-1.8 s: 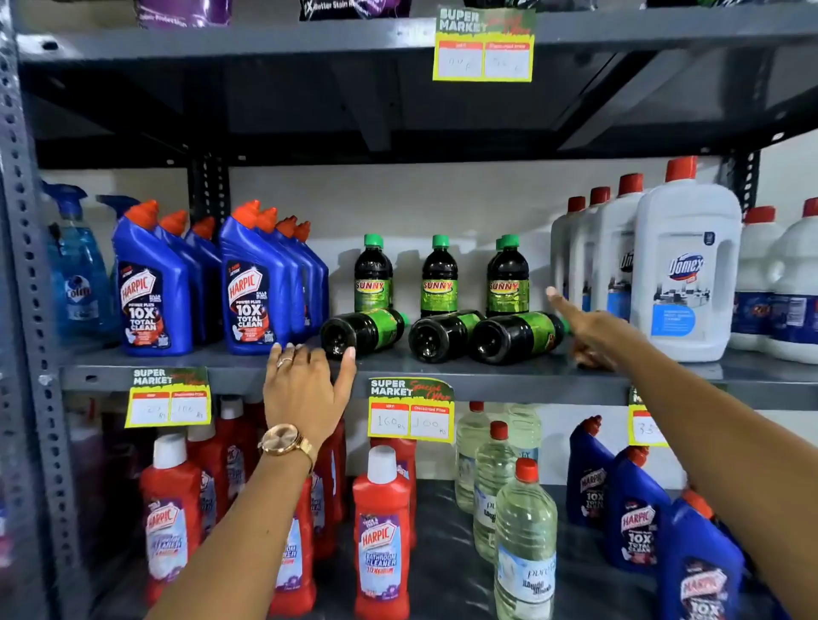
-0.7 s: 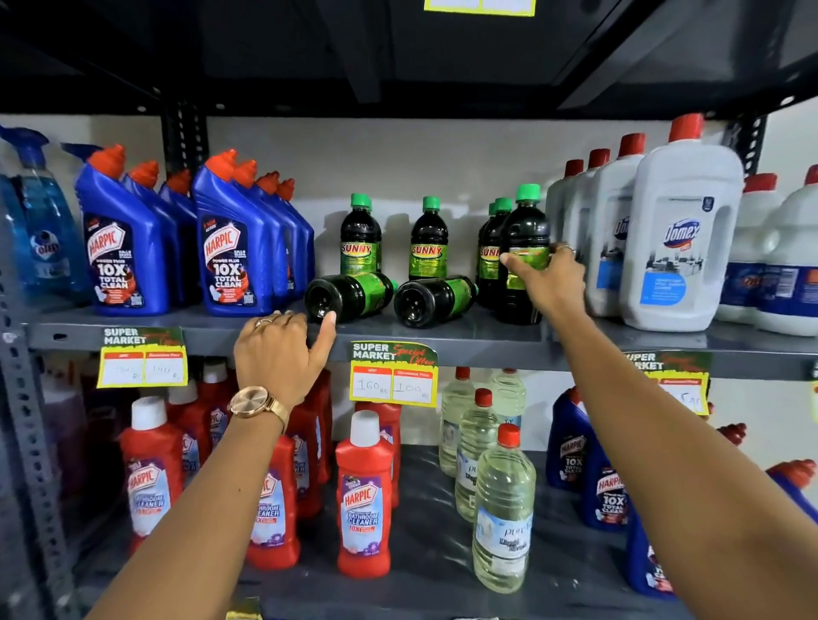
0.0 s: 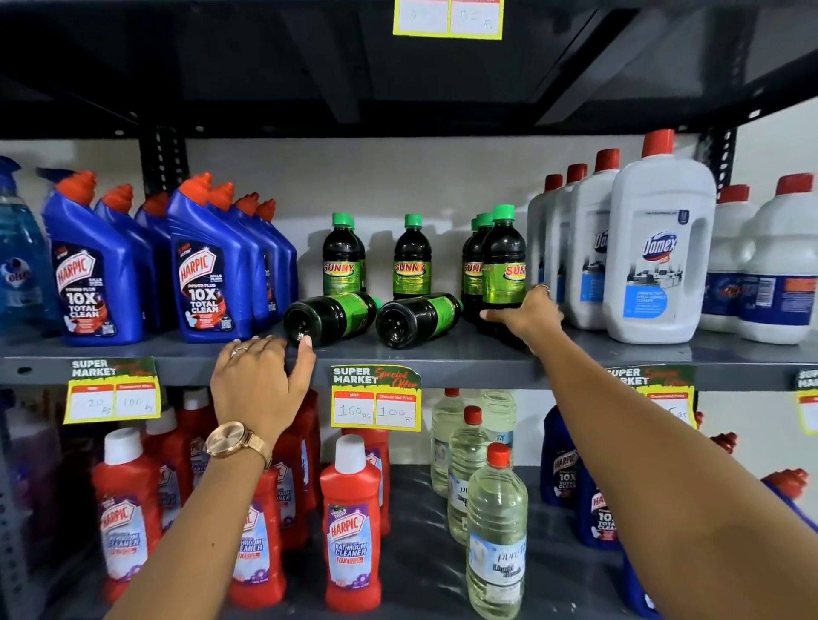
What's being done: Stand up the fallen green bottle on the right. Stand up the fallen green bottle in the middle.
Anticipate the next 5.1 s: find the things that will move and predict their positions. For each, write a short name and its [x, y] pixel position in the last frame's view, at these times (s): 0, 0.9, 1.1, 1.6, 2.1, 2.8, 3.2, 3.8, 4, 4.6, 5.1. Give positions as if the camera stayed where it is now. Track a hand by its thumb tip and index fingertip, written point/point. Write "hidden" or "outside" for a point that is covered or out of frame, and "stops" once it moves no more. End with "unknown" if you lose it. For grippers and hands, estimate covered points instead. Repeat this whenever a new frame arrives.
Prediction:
dark Sunny bottle with green cap: [418, 320] [418, 320] [418, 320] [418, 320] [428, 268] [416, 275] stops
right hand: [479, 312]/[531, 296] [477, 317]/[507, 312] [475, 316]/[517, 306] [387, 268]/[428, 297] [397, 285]/[436, 302] [392, 311]/[433, 292] [388, 319]/[439, 295] [394, 320]/[435, 300] [390, 319]/[434, 301] [396, 320]/[431, 307] [397, 302]/[460, 281]

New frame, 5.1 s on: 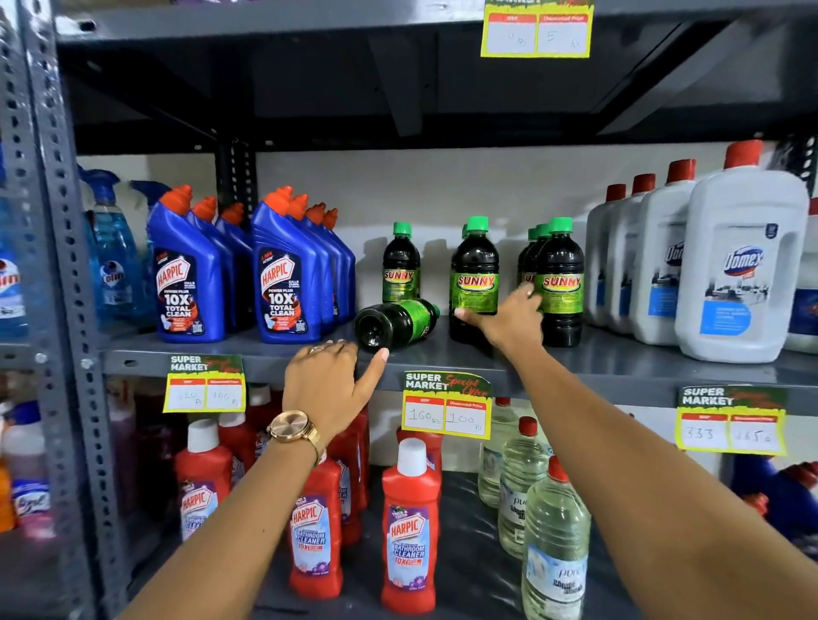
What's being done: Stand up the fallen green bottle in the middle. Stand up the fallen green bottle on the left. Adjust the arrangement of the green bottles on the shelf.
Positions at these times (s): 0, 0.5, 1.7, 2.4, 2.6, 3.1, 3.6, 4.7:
dark Sunny bottle with green cap: [396, 323] [392, 326] [406, 283] [401, 283] stops
left hand: [383, 356]/[352, 376] [370, 357]/[340, 363] [359, 352]/[342, 361] [358, 349]/[346, 363] [357, 347]/[345, 364] [357, 344]/[344, 366] [388, 341]/[357, 341] [409, 336]/[386, 315]
right hand: [460, 311]/[522, 292] [371, 287]/[412, 320] [389, 318]/[419, 301] [378, 329]/[411, 309] [380, 329]/[415, 310] [383, 329]/[410, 311] [447, 336]/[464, 334] [451, 330]/[469, 315]

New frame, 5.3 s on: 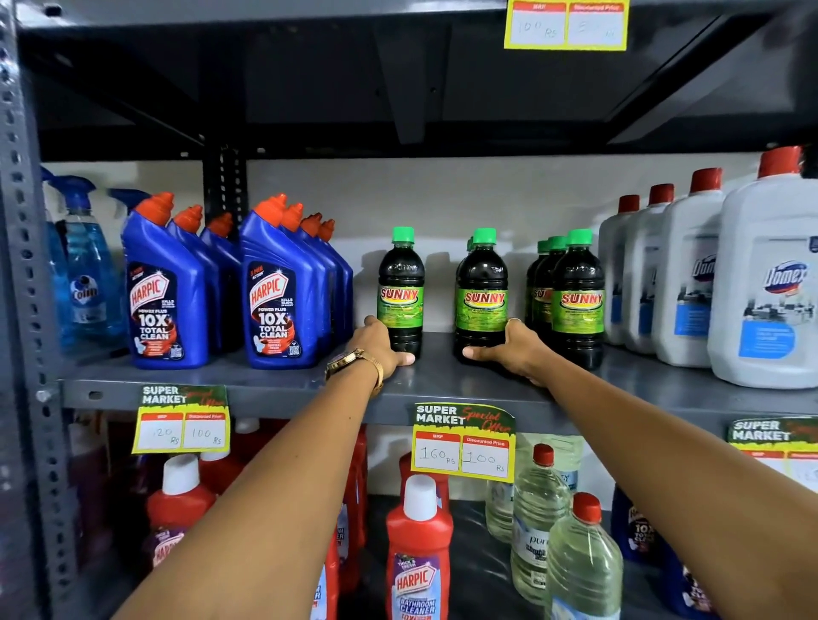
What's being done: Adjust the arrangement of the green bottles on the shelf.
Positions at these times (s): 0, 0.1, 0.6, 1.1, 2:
left hand: [413, 357]/[376, 329] [412, 358]/[376, 331] [437, 352]/[438, 360] [469, 371]/[475, 371] [483, 367]/[466, 372]
right hand: [463, 352]/[481, 333] [462, 351]/[483, 332] [572, 346]/[630, 329] [541, 355]/[570, 332] [556, 346]/[585, 339]

